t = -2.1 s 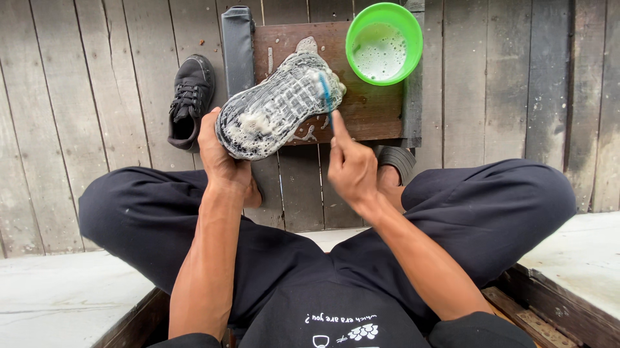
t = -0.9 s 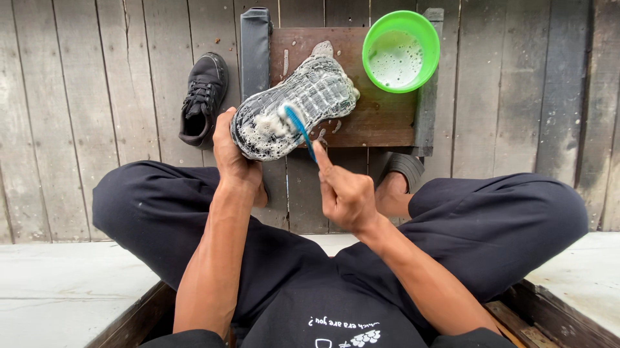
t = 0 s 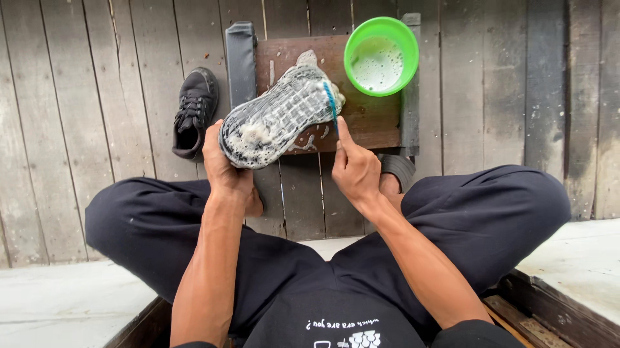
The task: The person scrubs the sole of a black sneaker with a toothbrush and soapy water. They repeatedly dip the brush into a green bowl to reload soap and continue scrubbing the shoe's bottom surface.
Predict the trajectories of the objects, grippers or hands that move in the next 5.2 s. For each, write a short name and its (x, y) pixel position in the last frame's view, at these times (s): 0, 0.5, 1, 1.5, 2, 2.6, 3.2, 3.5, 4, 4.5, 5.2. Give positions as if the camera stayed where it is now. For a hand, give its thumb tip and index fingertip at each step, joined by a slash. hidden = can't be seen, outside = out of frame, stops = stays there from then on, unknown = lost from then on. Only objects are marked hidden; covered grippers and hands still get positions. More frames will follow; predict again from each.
blue toothbrush: (333, 108) (297, 129) (311, 120) (315, 119) (284, 145) (299, 128) (320, 105) (311, 117) (289, 138) (304, 127) (313, 123)
right hand: (343, 147)/(339, 119) (321, 170)/(306, 142) (331, 158)/(319, 133) (330, 157)/(319, 126) (311, 176)/(293, 149) (316, 167)/(301, 138) (335, 146)/(327, 118) (329, 154)/(319, 124) (311, 175)/(295, 148) (329, 163)/(316, 137) (336, 160)/(324, 134)

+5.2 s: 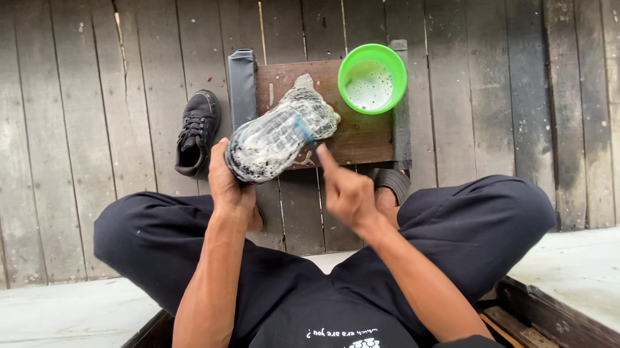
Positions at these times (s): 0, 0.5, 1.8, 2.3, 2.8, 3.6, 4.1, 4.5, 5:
blue toothbrush: (310, 139) (327, 127) (298, 146) (315, 146) (302, 147) (278, 162) (343, 144) (394, 84) (377, 92)
left hand: (234, 131)/(240, 135) (226, 129)/(238, 133) (229, 133)/(235, 133) (225, 138)/(233, 134) (226, 142)/(238, 141) (231, 141)/(245, 142) (228, 135)/(240, 136) (229, 125)/(239, 133) (230, 121)/(243, 129)
right hand: (331, 173)/(320, 149) (336, 164)/(331, 137) (318, 185)/(306, 156) (331, 185)/(322, 158) (320, 191)/(309, 162) (306, 204)/(291, 172) (356, 163)/(344, 142) (403, 115)/(407, 112) (394, 106)/(391, 107)

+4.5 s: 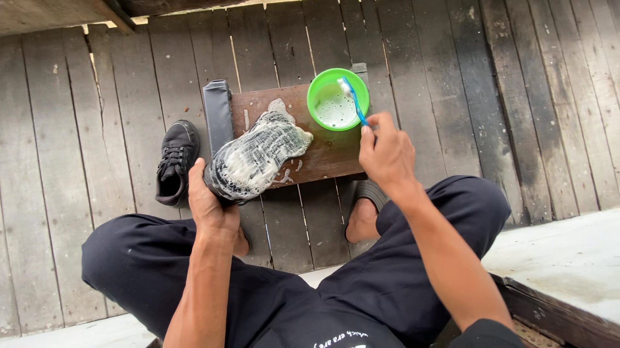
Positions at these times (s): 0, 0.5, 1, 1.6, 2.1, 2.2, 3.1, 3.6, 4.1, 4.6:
blue toothbrush: (356, 103) (343, 112) (336, 116) (337, 115) (333, 115) (340, 110) (351, 111) (343, 114) stops
right hand: (366, 130)/(370, 126) (360, 122)/(357, 123) (355, 132)/(348, 129) (350, 131)/(346, 131) (346, 133)/(342, 134) (350, 130)/(347, 132) (360, 126)/(361, 129) (355, 129)/(354, 131) stops

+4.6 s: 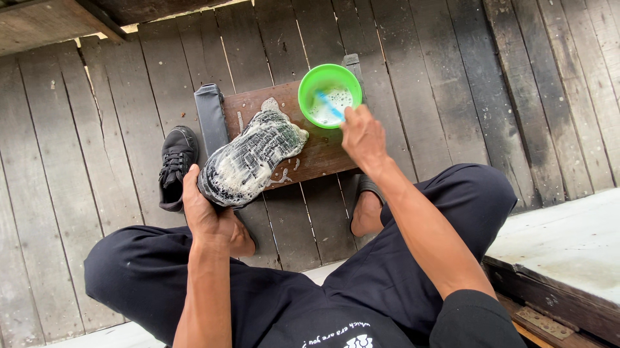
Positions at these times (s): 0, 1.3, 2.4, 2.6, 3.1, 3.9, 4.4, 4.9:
blue toothbrush: (333, 108) (330, 109) (345, 111) (342, 102) (267, 165) (272, 166) (268, 199) (276, 192)
left hand: (197, 162)/(212, 161) (198, 163)/(213, 161) (202, 161)/(211, 167) (200, 160)/(212, 166) (203, 159)/(214, 164) (208, 162)/(217, 168) (216, 162)/(224, 169) (210, 164)/(218, 167)
right hand: (346, 124)/(347, 126) (344, 125)/(342, 126) (365, 129)/(363, 124) (363, 128)/(362, 125) (289, 180)/(291, 187) (295, 184)/(296, 194) (294, 220)/(294, 228) (297, 214)/(296, 218)

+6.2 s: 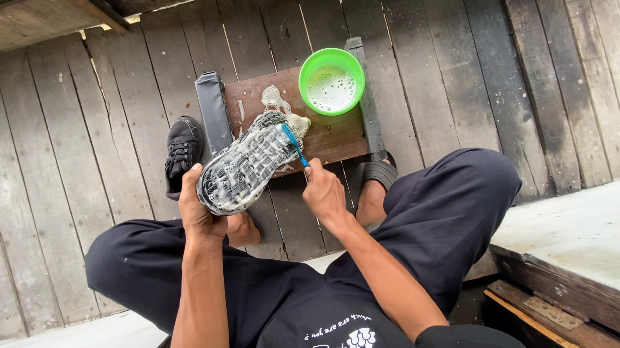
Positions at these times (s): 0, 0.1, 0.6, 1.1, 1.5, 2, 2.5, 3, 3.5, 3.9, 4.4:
soapy black sneaker: (247, 163) (249, 164) (247, 163) (243, 165) (240, 167) (245, 163) (245, 165) (249, 168) (252, 174) (253, 176) (257, 176)
blue toothbrush: (296, 147) (288, 154) (288, 159) (299, 150) (294, 158) (307, 158) (286, 159) (300, 147) (294, 151) (295, 146) (307, 146)
left hand: (200, 167)/(208, 164) (200, 165)/(205, 162) (198, 162)/(206, 161) (197, 158)/(206, 168) (193, 161)/(203, 172) (194, 163)/(202, 170) (195, 162)/(201, 164) (203, 166)/(209, 170) (207, 174)/(212, 179) (207, 175)/(212, 181) (212, 174)/(214, 190)
right hand: (310, 168)/(310, 175) (300, 175)/(301, 182) (301, 179)/(303, 185) (309, 172)/(303, 178) (306, 181)/(302, 190) (314, 179)/(312, 187) (299, 182)/(296, 192) (308, 169)/(307, 177) (304, 176)/(302, 185) (303, 170)/(300, 181) (314, 167)/(309, 179)

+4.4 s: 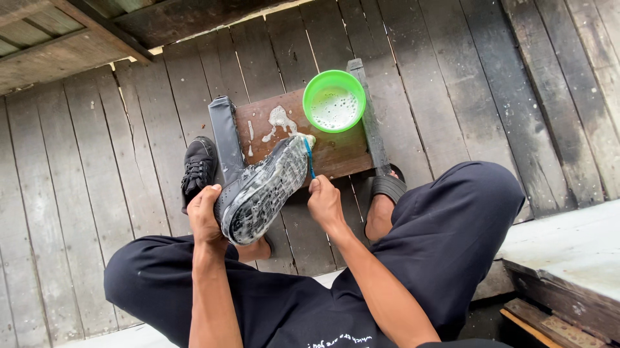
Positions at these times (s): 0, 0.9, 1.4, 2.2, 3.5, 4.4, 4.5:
soapy black sneaker: (262, 189) (258, 184) (248, 179) (248, 176) stops
blue toothbrush: (310, 159) (305, 170) (277, 190) (290, 168) (282, 174) (270, 185) (268, 187)
left hand: (219, 187)/(221, 203) (217, 182)/(220, 197) (206, 180)/(213, 195) (206, 181)/(216, 187) stops
right hand: (317, 180)/(313, 192) (311, 190)/(307, 202) (290, 213)/(288, 223) (302, 190)/(298, 199) (297, 196)/(293, 201) (284, 208)/(282, 209) (284, 209)/(277, 203)

